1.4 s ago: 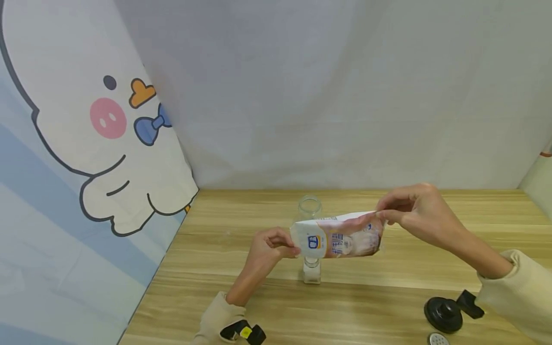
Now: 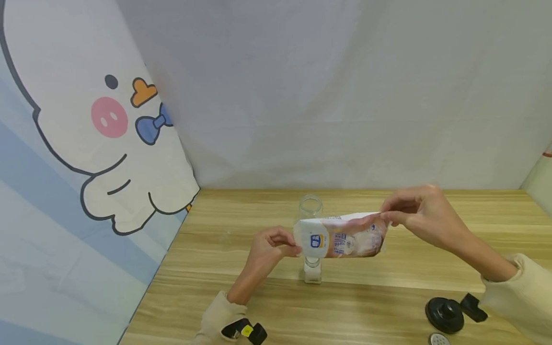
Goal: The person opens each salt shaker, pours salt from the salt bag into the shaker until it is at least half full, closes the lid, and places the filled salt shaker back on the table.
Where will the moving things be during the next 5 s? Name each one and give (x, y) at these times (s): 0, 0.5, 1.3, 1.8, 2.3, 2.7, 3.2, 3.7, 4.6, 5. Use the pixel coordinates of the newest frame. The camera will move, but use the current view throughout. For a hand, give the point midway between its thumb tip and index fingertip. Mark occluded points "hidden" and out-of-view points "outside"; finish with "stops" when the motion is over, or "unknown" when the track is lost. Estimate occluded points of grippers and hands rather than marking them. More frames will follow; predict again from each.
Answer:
white and pink salt bag: (340, 236) (347, 240) (353, 249) (353, 254) (359, 249) (360, 222) (356, 186) (341, 176) (331, 178) (332, 178)
left hand: (293, 243) (296, 238) (307, 235) (318, 232) (336, 220) (332, 195) (311, 177) (300, 178) (294, 187) (295, 189)
right hand: (373, 212) (383, 224) (385, 245) (379, 255) (374, 258) (379, 235) (388, 187) (372, 164) (357, 160) (357, 158)

